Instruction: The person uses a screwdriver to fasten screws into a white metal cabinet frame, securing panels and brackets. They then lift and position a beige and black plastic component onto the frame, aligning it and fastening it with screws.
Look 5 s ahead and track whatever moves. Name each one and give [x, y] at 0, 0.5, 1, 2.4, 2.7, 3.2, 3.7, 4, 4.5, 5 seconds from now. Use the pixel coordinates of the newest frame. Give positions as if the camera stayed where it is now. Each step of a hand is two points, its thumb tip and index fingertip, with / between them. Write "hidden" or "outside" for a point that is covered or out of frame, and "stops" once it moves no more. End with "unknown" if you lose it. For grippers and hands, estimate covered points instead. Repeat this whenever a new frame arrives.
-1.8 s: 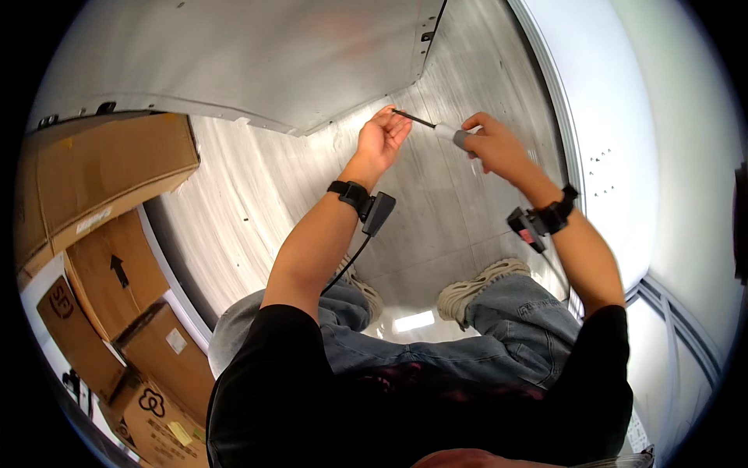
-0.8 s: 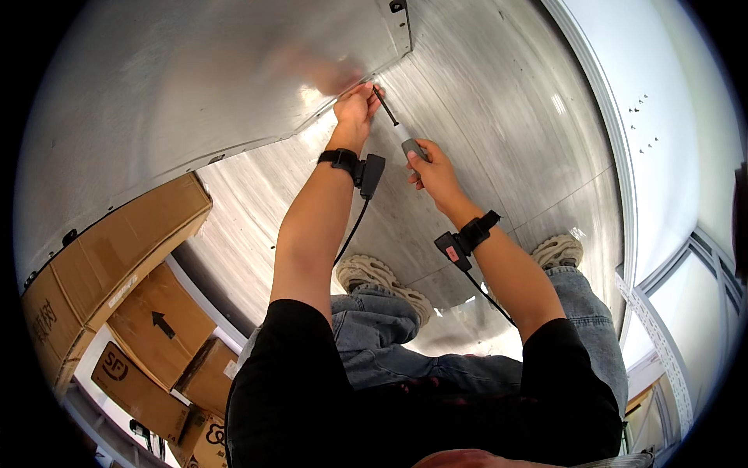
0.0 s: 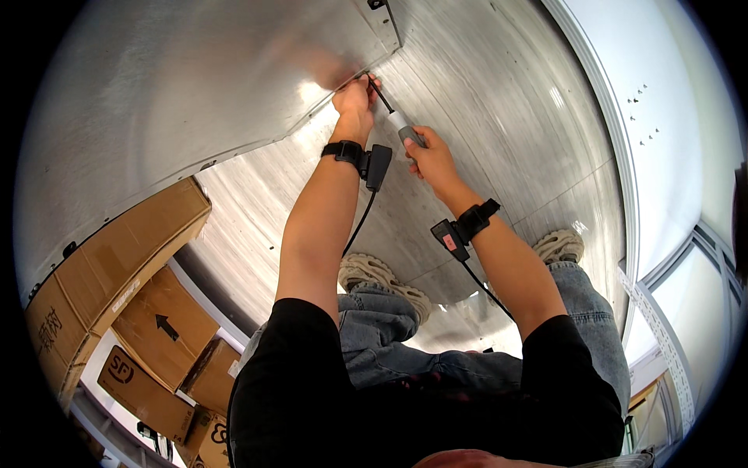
right hand: [406, 140]/[410, 131] [413, 137]/[416, 133] [412, 140]/[414, 141] [417, 142]/[413, 151] [420, 142]/[417, 148] [425, 137]/[418, 152] [426, 138]/[417, 151] [421, 139]/[409, 154] stops

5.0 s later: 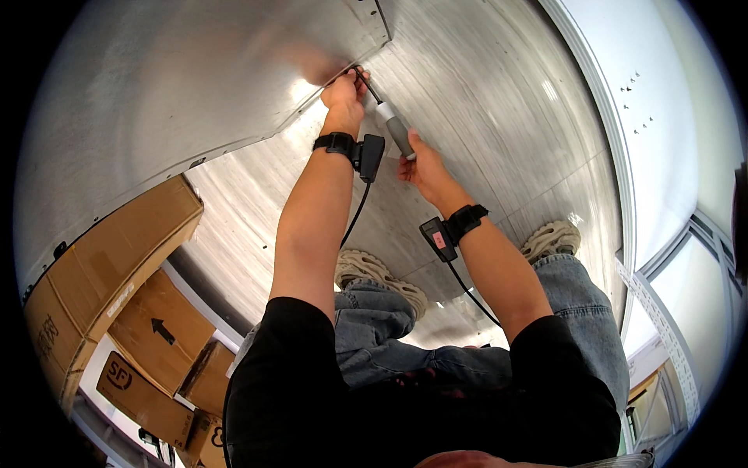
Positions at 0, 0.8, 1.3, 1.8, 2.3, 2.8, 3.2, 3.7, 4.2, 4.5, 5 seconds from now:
gray-handled screwdriver: [386, 112] [390, 111] [387, 110] [383, 113] [386, 126] [496, 110] [634, 153] [646, 174] [545, 89] [481, 82] [500, 72]
small metal screw: hidden hidden hidden hidden hidden hidden hidden hidden outside [395, 3] outside
left hand: [350, 72]/[354, 68] [352, 72]/[357, 69] [353, 71]/[356, 68] [350, 71]/[356, 67] [349, 76]/[353, 74] [477, 44]/[477, 41] [630, 99]/[626, 89] [631, 100]/[629, 94] outside/[508, 1] [388, 2]/[402, 4] outside
right hand: [413, 131]/[404, 148] [411, 130]/[408, 145] [410, 131]/[399, 151] [399, 129]/[395, 147] [398, 149]/[399, 156] [490, 138]/[494, 131] [622, 165]/[621, 164] [636, 181]/[634, 181] [554, 121]/[554, 109] [502, 118]/[504, 101] [534, 117]/[535, 90]

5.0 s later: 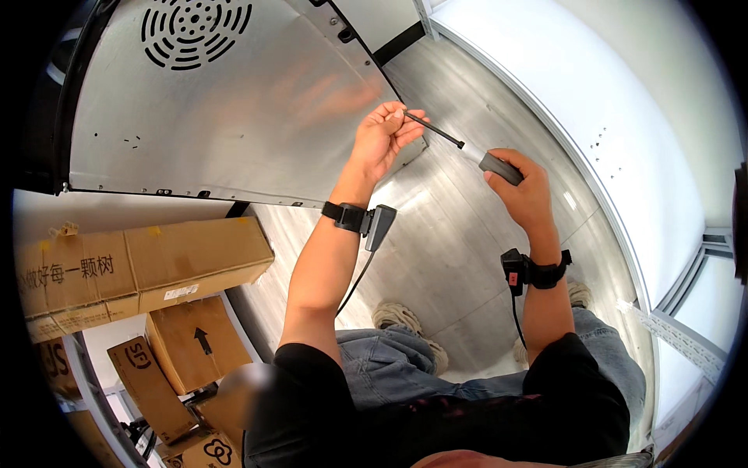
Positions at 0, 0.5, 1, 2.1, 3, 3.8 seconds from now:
gray-handled screwdriver: [470, 151] [463, 136] [439, 129] [421, 119] stops
small metal screw: [403, 111] [394, 99] [398, 64] [382, 61] stops
left hand: [398, 109]/[407, 108] [389, 100]/[397, 99] [385, 72]/[398, 67] [377, 70]/[390, 63] [388, 74]/[399, 71] [397, 71]/[411, 77]
right hand: [492, 173]/[493, 157] [486, 161]/[489, 146] [458, 177]/[472, 149] [443, 164]/[456, 137] [447, 158]/[461, 141] [459, 149]/[475, 126]

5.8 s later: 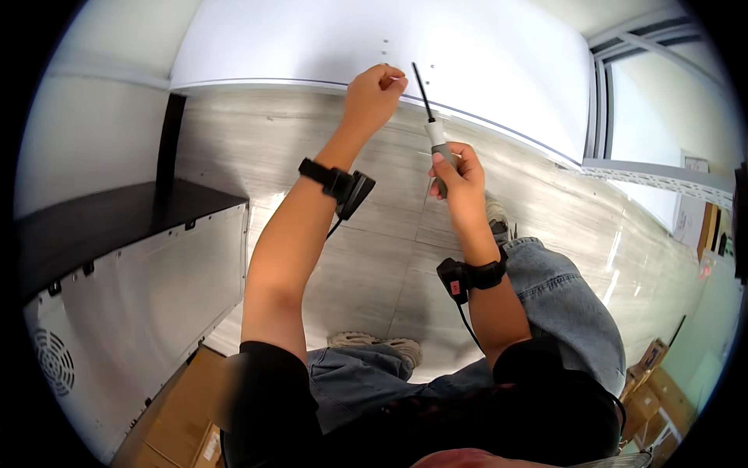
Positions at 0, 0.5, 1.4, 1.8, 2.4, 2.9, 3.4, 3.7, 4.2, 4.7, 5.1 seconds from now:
gray-handled screwdriver: [435, 131] [464, 134] [275, 231] [241, 252] [227, 249] [223, 247] [229, 237] [228, 234] [231, 234] [227, 241] [227, 241]
small metal screw: hidden hidden [220, 202] [190, 213] [185, 206] stops
left hand: [405, 81]/[401, 80] [430, 64]/[424, 60] [213, 200]/[222, 197] [189, 216]/[200, 209] [186, 211]/[189, 202] stops
right hand: [430, 157]/[434, 153] [461, 155]/[464, 154] [306, 246]/[290, 225] [272, 268]/[255, 247] [257, 267]/[240, 244] [253, 265]/[236, 244] [266, 256]/[254, 224] [260, 252]/[263, 224] [262, 247]/[271, 224] [255, 257]/[269, 232] [259, 268]/[268, 241]

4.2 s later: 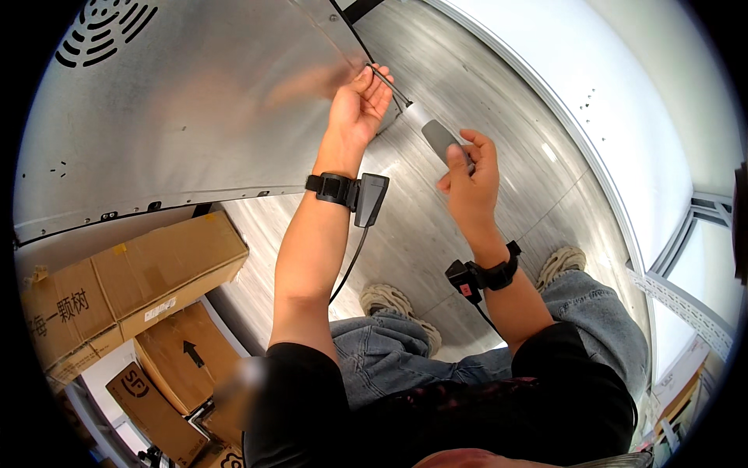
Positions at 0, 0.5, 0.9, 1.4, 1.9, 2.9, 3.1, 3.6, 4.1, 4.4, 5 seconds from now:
gray-handled screwdriver: [420, 116] [410, 119] [408, 119] [426, 128] [476, 136] [582, 189] [549, 177] [478, 160] [433, 164] [427, 165] [422, 157]
small metal screw: hidden hidden hidden hidden hidden [589, 133] [542, 115] [441, 109] [399, 121] stops
left hand: [368, 70]/[377, 67] [364, 70]/[375, 67] [364, 68]/[373, 66] [364, 70]/[373, 66] [438, 76]/[442, 74] [587, 130]/[586, 133] [538, 109]/[542, 116] [437, 100]/[445, 110] [398, 116]/[405, 122] [395, 118]/[401, 120] [394, 117]/[399, 119]
right hand: [449, 147]/[460, 137] [436, 150]/[449, 142] [425, 163]/[443, 148] [446, 169]/[460, 154] [486, 171]/[498, 164] [578, 205]/[577, 203] [552, 196]/[552, 193] [487, 181]/[494, 174] [442, 187]/[453, 175] [433, 190]/[442, 178] [429, 180]/[438, 174]

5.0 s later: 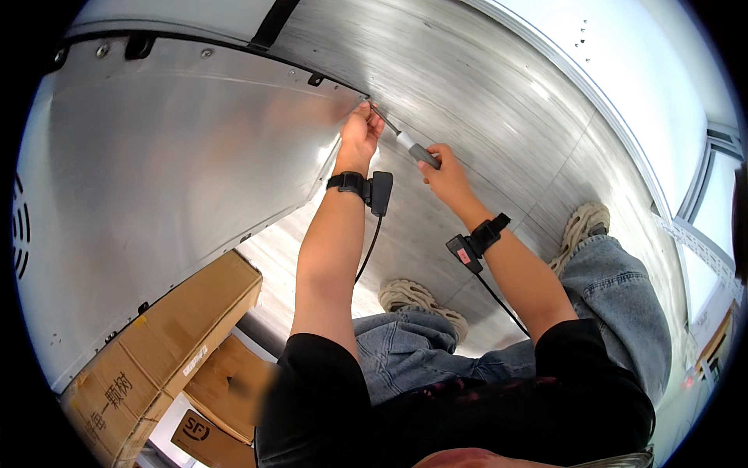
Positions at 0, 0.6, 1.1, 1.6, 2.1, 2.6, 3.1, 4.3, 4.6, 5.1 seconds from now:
gray-handled screwdriver: [406, 139] [406, 137] [401, 133] [402, 132] [405, 131] [402, 128] [427, 142] [538, 99] [582, 97] [572, 85]
small metal screw: hidden hidden hidden hidden hidden hidden hidden hidden [563, 23] [543, 17]
left hand: [364, 103]/[370, 104] [360, 103]/[366, 102] [358, 102]/[365, 100] [358, 102]/[365, 99] [358, 101]/[366, 98] [354, 102]/[363, 98] [353, 102]/[361, 97] [503, 43]/[501, 42] [565, 22]/[555, 14] [538, 9]/[538, 12]
right hand: [419, 163]/[428, 153] [421, 159]/[429, 149] [423, 147]/[429, 142] [427, 144]/[429, 146] [439, 137]/[438, 144] [427, 141]/[427, 151] [452, 155]/[452, 165] [551, 137]/[548, 136] [585, 134]/[585, 119] [584, 125]/[582, 108]

